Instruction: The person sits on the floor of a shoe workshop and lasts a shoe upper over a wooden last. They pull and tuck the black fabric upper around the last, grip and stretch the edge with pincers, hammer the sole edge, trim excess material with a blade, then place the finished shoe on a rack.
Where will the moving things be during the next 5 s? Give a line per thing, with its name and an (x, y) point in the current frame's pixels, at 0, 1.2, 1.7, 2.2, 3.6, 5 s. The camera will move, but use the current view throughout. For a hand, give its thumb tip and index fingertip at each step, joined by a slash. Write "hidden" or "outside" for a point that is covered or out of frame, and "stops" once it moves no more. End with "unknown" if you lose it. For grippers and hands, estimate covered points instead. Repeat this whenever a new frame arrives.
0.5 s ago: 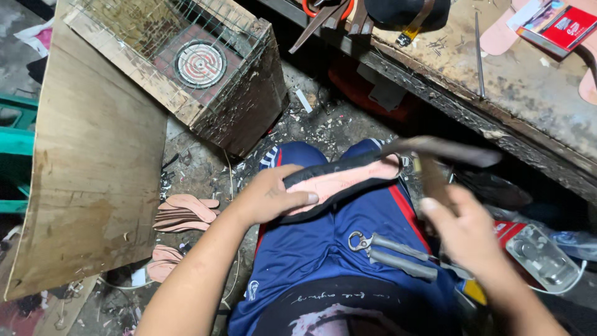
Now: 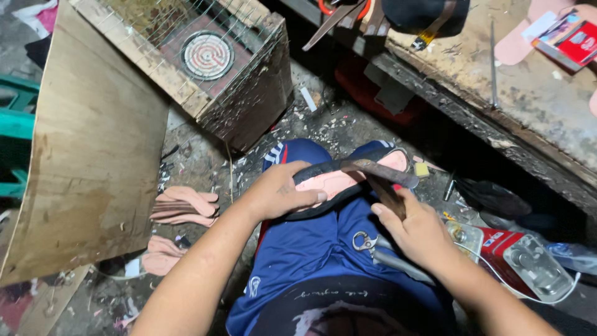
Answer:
black shoe with pink insole on a last: (343, 182) (332, 166) (325, 166) (352, 146) (331, 214) (319, 209)
cobbler's hammer with wooden handle: (384, 189) (381, 165) (369, 164) (558, 122) (560, 126) (560, 126)
left hand: (323, 199)/(321, 180) (311, 190)/(309, 156) (312, 186)/(309, 153) (328, 180)/(329, 125) (313, 201)/(350, 207) (284, 227)/(335, 217)
right hand: (379, 212)/(399, 191) (387, 197)/(395, 159) (386, 193)/(381, 154) (544, 159)/(568, 127) (318, 160)/(314, 140) (358, 146)/(354, 141)

